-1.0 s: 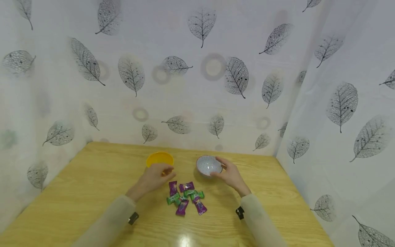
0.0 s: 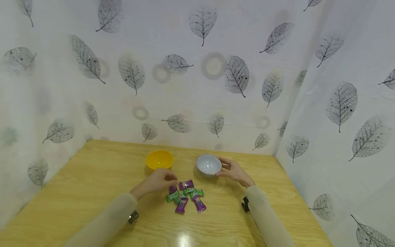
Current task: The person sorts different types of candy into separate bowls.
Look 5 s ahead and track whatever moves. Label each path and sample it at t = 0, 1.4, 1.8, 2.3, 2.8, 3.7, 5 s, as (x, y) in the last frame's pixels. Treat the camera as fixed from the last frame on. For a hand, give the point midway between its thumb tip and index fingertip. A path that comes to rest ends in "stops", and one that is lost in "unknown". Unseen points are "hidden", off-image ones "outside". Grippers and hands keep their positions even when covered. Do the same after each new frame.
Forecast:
green wrapped candy: (172, 197) (173, 196) (174, 195) (172, 195) (173, 193) (185, 175) (200, 170)
left hand: (177, 183) (170, 197) (171, 198) (168, 197) (167, 196) (180, 178) (199, 165)

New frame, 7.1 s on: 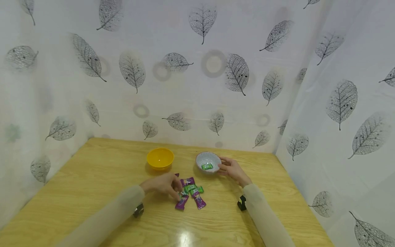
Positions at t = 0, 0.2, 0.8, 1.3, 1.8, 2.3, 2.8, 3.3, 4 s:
green wrapped candy: (183, 194) (183, 195) (182, 195) (181, 194) (180, 185) (186, 173) (193, 165) (198, 160) (206, 162)
left hand: (180, 196) (180, 196) (179, 196) (177, 196) (177, 188) (185, 176) (191, 168) (197, 162) (204, 163)

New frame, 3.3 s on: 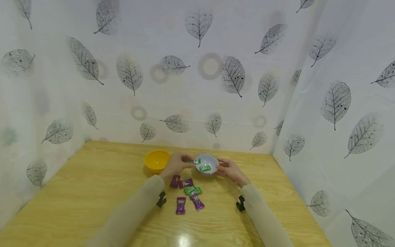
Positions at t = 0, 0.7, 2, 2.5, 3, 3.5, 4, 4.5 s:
green wrapped candy: (196, 162) (204, 163) (204, 169) stops
left hand: (194, 164) (202, 164) (194, 172) (190, 180) (190, 187) stops

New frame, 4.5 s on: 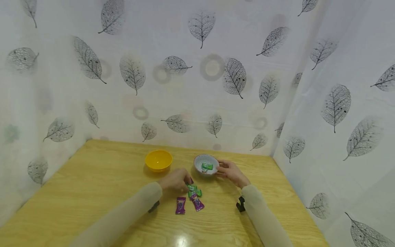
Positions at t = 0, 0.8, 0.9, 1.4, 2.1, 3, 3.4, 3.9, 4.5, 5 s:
green wrapped candy: (191, 188) (194, 182) (194, 179) (195, 170) (200, 161) (205, 169) stops
left hand: (190, 189) (192, 185) (192, 184) (194, 174) (198, 163) (197, 170) (194, 177) (192, 187) (196, 192) (198, 194)

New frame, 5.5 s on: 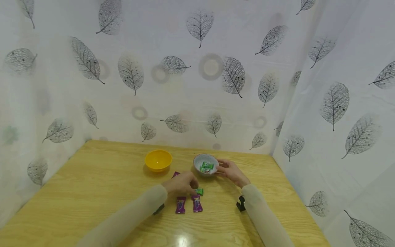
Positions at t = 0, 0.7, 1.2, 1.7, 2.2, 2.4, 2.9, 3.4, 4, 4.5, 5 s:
green wrapped candy: (198, 191) (198, 192) (201, 170) (203, 162) (207, 165) stops
left hand: (198, 194) (195, 194) (199, 175) (201, 164) (201, 163) (197, 162) (192, 169) (182, 174) (179, 184) (178, 194) (180, 201)

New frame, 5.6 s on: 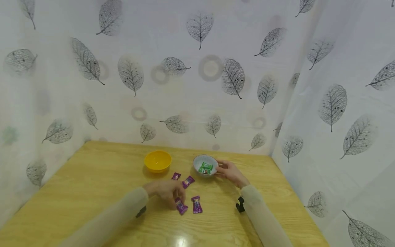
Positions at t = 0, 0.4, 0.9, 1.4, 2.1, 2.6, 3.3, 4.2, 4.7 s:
left hand: (179, 207) (178, 206) (177, 202) (178, 201) (177, 204) (172, 191) (149, 155) stops
right hand: (216, 165) (216, 165) (216, 165) (216, 165) (211, 152) (195, 159) (179, 194) (178, 204) (179, 205)

